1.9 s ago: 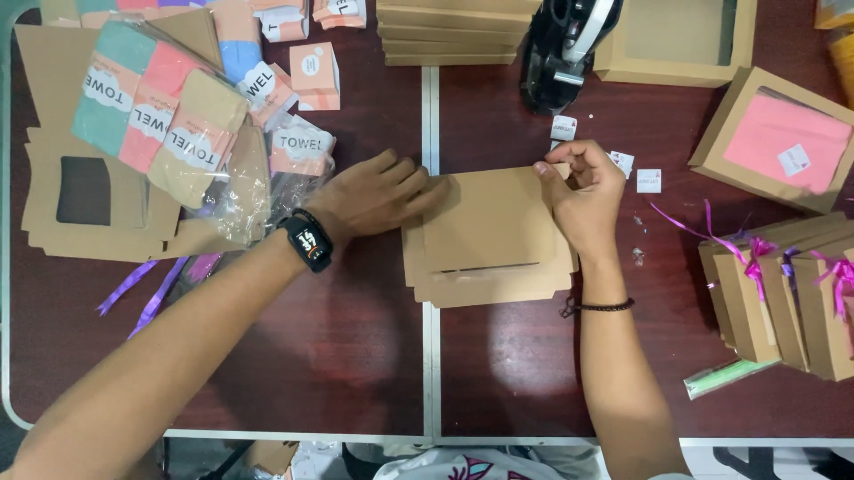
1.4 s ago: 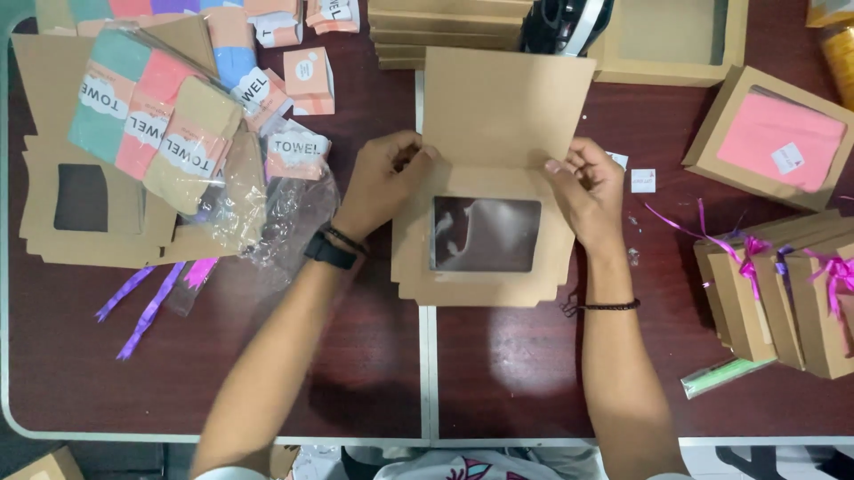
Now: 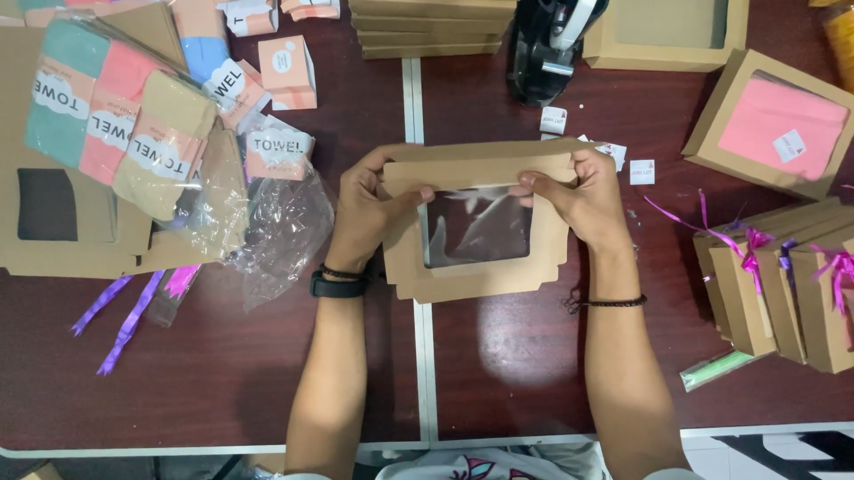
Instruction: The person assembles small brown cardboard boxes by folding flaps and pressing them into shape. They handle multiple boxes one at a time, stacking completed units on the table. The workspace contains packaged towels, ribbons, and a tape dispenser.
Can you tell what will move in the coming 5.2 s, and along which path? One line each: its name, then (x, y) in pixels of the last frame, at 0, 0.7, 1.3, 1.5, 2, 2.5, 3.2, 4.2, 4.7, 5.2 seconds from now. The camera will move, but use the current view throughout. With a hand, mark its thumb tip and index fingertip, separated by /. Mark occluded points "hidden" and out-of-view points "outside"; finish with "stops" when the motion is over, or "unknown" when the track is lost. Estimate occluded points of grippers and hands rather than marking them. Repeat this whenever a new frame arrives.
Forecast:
flat brown cardboard window box: (476, 223) (472, 241) (465, 237) (464, 237) (462, 239) (461, 237) (461, 241) (462, 247) (451, 235) (451, 237)
left hand: (431, 190)/(418, 150) (406, 198)/(424, 189) (431, 201)/(419, 172) (433, 202)/(419, 175) (433, 195)/(419, 168) (428, 198)/(416, 171) (430, 208)/(419, 184) (426, 199)/(422, 190) (476, 181)/(465, 160) (475, 186)/(477, 181)
right hand: (522, 179)/(530, 156) (539, 195)/(520, 178) (508, 190)/(510, 160) (507, 193)/(510, 163) (512, 182)/(504, 165) (505, 191)/(506, 177) (507, 200)/(507, 181) (501, 190)/(501, 185) (494, 182)/(492, 174) (509, 182)/(508, 167)

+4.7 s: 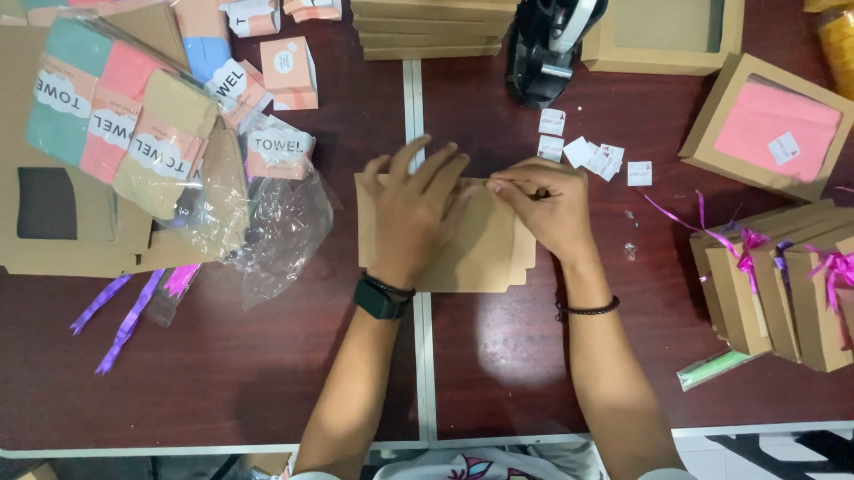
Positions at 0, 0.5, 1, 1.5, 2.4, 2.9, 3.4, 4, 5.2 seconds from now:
flat brown cardboard window box: (450, 235) (450, 237) (450, 234) (451, 237) (454, 237) (459, 236) (459, 235) (465, 235) (471, 234)
left hand: (475, 181)/(464, 160) (474, 187)/(475, 181) (473, 183)/(473, 180) (476, 184)/(471, 181) (478, 184)/(474, 180) (473, 180)/(465, 178) stops
right hand: (493, 183)/(491, 175) (508, 183)/(507, 168) (508, 177)/(507, 159) (504, 174)/(498, 169) (502, 178)/(502, 168) (499, 176)/(507, 168) (496, 176)/(499, 157) (503, 177)/(505, 161) (504, 178)/(508, 177)

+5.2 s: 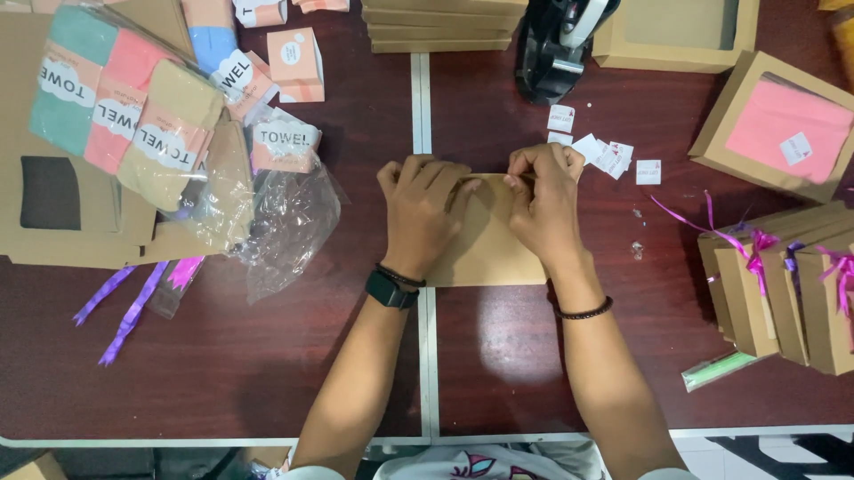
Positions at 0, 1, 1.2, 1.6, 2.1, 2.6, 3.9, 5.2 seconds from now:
flat brown cardboard window box: (478, 231) (483, 239) (483, 239) (481, 234) (485, 232) (479, 236) (492, 236) (508, 237)
left hand: (477, 176)/(470, 170) (486, 180)/(488, 178) (483, 181)/(485, 182) stops
right hand: (512, 175)/(516, 174) (506, 185)/(497, 172) (500, 186)/(491, 171) (494, 183)/(488, 164) stops

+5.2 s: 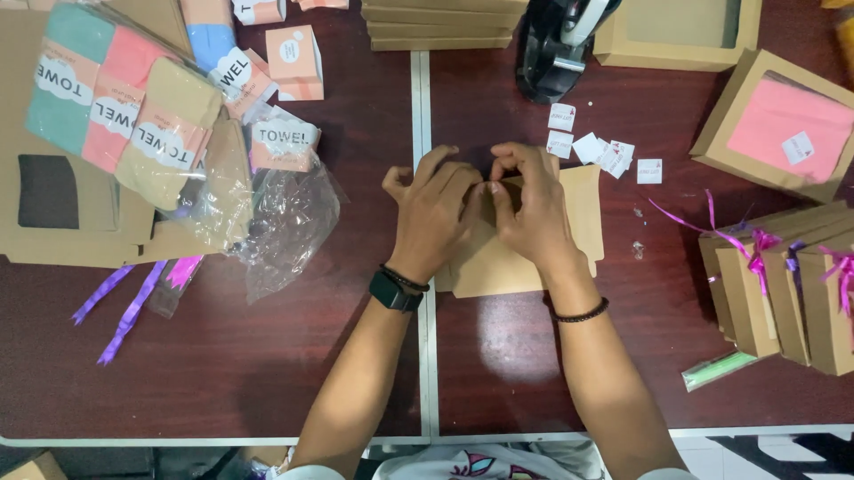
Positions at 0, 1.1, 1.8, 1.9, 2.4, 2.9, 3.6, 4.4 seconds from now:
flat brown cardboard window box: (508, 236) (528, 234) (538, 231) (539, 229) (536, 232) (525, 235) (500, 236) (485, 229)
left hand: (481, 179)/(480, 179) (479, 185)/(480, 185) (475, 182)/(476, 179) (473, 181)/(475, 178) (473, 182)/(475, 181) (476, 184)/(479, 179) (471, 178)/(474, 175) (466, 164)/(467, 165)

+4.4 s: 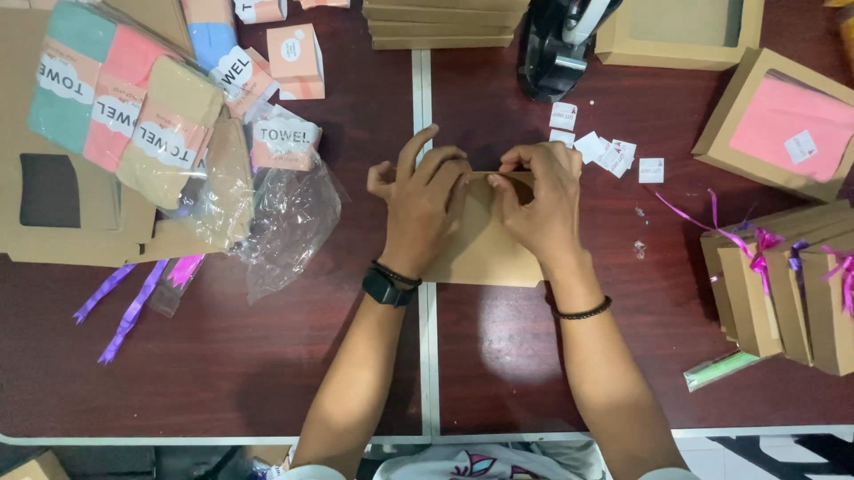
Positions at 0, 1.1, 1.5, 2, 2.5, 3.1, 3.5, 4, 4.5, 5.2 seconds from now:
flat brown cardboard window box: (486, 228) (454, 234) (444, 238) (429, 239) (426, 232) (476, 194) (478, 203) (476, 213) stops
left hand: (467, 163)/(468, 164) (466, 175)/(474, 174) (475, 178)/(479, 176) (475, 176)/(479, 178) (474, 174)/(472, 170) (389, 146)/(389, 133) (393, 158)/(393, 131) (400, 149)/(406, 145) (390, 145)/(391, 143) (387, 144)/(389, 143)
right hand: (491, 173)/(507, 165) (500, 175)/(510, 168) (494, 178)/(504, 174) (490, 180)/(504, 176) (495, 175)/(504, 178) (561, 137)/(578, 130) (556, 146)/(577, 151) (540, 148)/(563, 143) (592, 171)/(638, 138) (593, 158)/(628, 149)

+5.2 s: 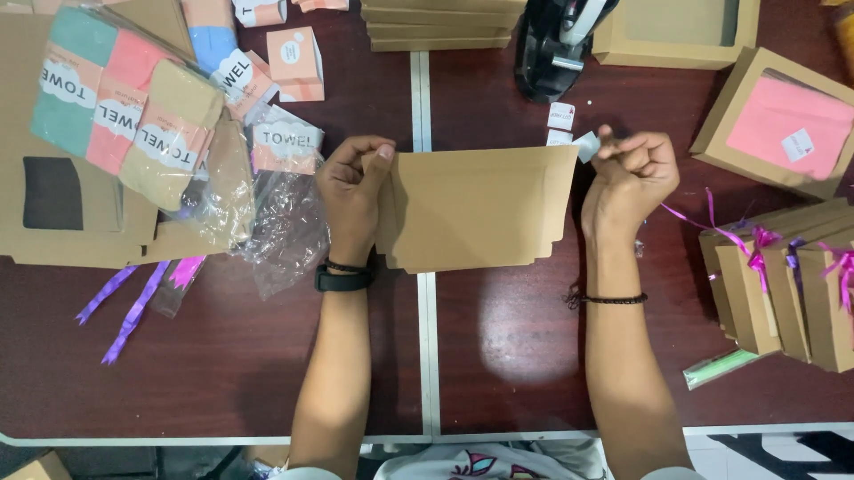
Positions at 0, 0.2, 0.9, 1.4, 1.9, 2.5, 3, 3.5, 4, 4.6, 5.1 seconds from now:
flat brown cardboard window box: (475, 209) (474, 210) (474, 196) (483, 208) (479, 213) (470, 220) (467, 217) (437, 226) (421, 232) (439, 230) (432, 239)
left hand: (386, 144)/(389, 143) (387, 145)/(389, 144) (393, 171)/(384, 115) (395, 150)/(393, 149) (388, 150)/(400, 149) (434, 173)/(418, 157) (432, 164)/(413, 150) (469, 181)/(469, 169) (476, 182)/(475, 181) (480, 189)/(475, 177) (479, 189)/(485, 184)
right hand: (591, 157)/(625, 148) (617, 161)/(636, 171) (558, 147)/(575, 105) (562, 150)/(563, 148) (576, 136)/(558, 142) (524, 168)/(533, 157) (531, 159)/(551, 134) (494, 173)/(509, 161) (492, 182)/(491, 166) (505, 175)/(513, 174) (499, 183)/(500, 171)

